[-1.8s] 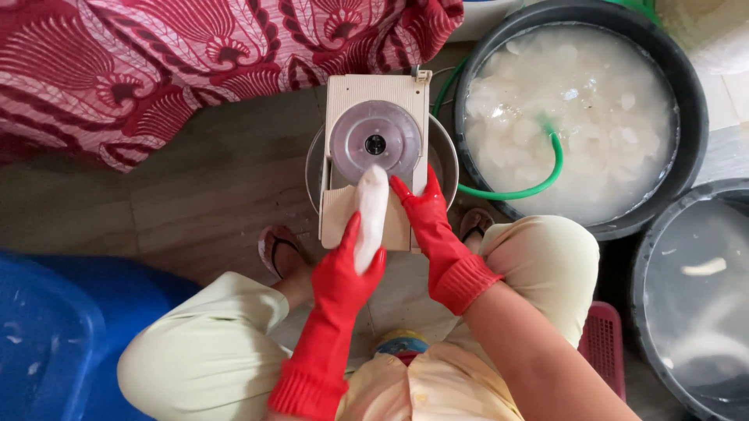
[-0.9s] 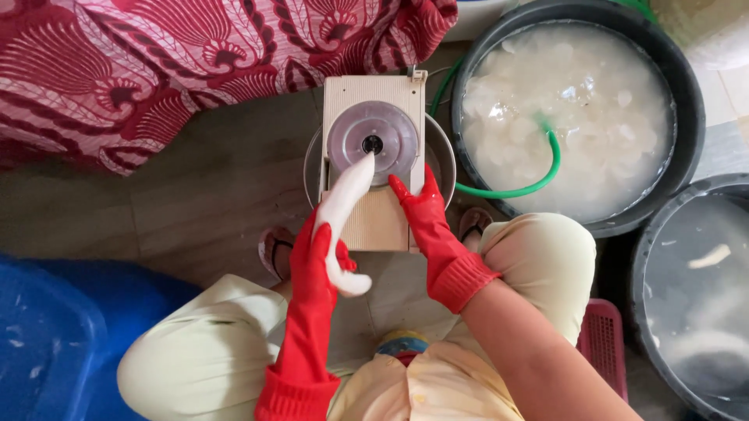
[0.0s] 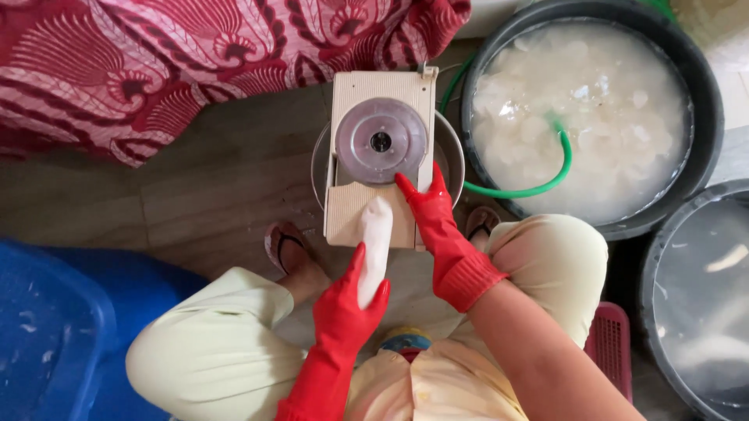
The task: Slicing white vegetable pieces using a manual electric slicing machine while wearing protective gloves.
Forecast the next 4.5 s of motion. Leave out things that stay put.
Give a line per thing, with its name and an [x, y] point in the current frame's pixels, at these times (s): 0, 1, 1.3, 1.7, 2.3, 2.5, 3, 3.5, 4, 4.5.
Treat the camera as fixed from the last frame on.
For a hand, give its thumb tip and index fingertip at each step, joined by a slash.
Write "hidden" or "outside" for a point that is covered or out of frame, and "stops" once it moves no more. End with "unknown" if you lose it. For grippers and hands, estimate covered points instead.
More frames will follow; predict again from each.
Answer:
curved peeled white root vegetable: [373, 250] [373, 247] [377, 196] [379, 209] [378, 197] [375, 235] [373, 233] [374, 228] [377, 220] [375, 231]
left hand: [385, 282]/[359, 245] [385, 273]/[360, 238] [394, 221]/[367, 188] [394, 235]/[368, 201] [394, 221]/[368, 188] [388, 260]/[362, 225] [385, 258]/[359, 222] [388, 253]/[361, 217] [390, 245]/[364, 209] [387, 256]/[362, 221]

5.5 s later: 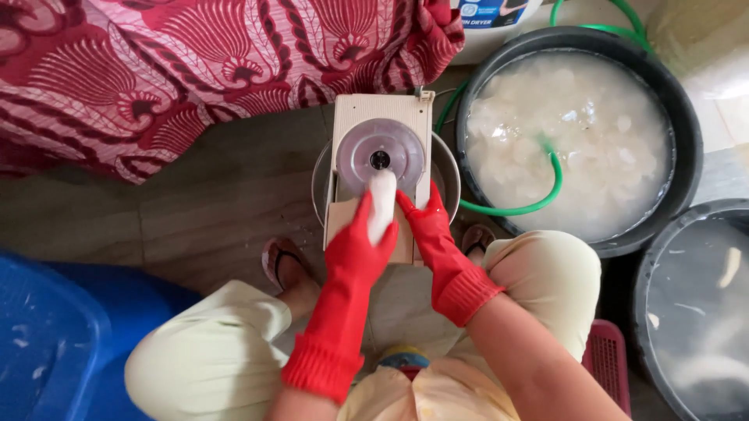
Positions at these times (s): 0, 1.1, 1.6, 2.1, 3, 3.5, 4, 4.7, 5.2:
curved peeled white root vegetable: [380, 209] [372, 247] [375, 249] [375, 251] [375, 235] stops
left hand: [394, 226]/[368, 193] [385, 266]/[359, 235] [390, 266]/[365, 236] [390, 268]/[365, 243] [389, 250]/[364, 228] [387, 253]/[363, 231] [390, 248]/[366, 227] stops

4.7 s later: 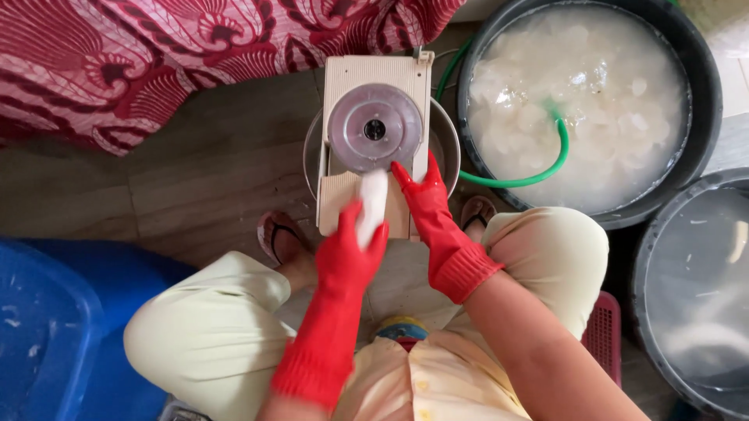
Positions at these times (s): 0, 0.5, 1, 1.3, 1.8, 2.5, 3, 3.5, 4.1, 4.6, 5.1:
curved peeled white root vegetable: [371, 208] [372, 209] [371, 212] [377, 186] [376, 181] [369, 222] [369, 218] [372, 215] [370, 217] [370, 220] [330, 188]
left hand: [387, 227]/[362, 205] [387, 223]/[362, 202] [386, 226]/[361, 205] [392, 199]/[367, 179] [392, 193]/[367, 175] [384, 231]/[359, 212] [385, 226]/[361, 207] [386, 224]/[362, 205] [384, 225]/[361, 207] [384, 227]/[361, 209] [328, 155]/[345, 168]

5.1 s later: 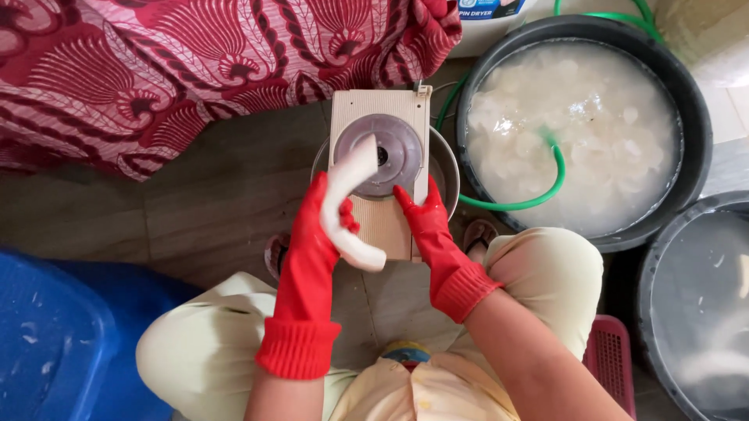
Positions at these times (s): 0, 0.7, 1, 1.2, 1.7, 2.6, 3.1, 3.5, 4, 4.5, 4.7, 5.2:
curved peeled white root vegetable: [334, 208] [379, 195] [376, 211] [379, 191] [378, 195] [380, 196] [378, 199] [372, 229] [372, 231] [371, 234] [380, 190] [378, 193]
left hand: [333, 177]/[348, 189] [393, 205]/[370, 193] [389, 221]/[367, 208] [395, 201]/[372, 190] [393, 204]/[371, 193] [393, 202]/[371, 192] [391, 206]/[370, 195] [385, 235]/[363, 222] [385, 234]/[363, 222] [384, 238]/[363, 226] [392, 199]/[371, 191] [391, 201]/[370, 192]

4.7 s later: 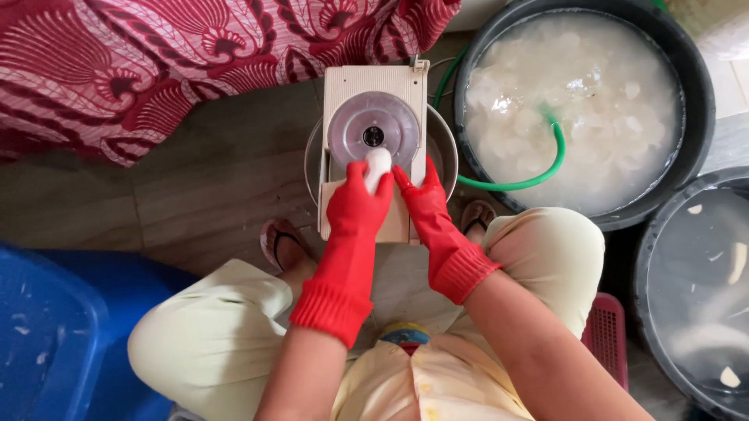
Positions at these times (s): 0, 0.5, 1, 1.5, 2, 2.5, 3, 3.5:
curved peeled white root vegetable: [376, 172] [374, 175] [374, 182] [370, 190] [370, 193] [369, 197] [369, 205] [368, 208]
left hand: [389, 181]/[367, 173] [388, 183]/[366, 174] [388, 187]/[365, 178] [384, 196]/[362, 187] [383, 200]/[362, 191] [383, 204]/[361, 196] [383, 210]/[360, 204] [381, 209]/[358, 205]

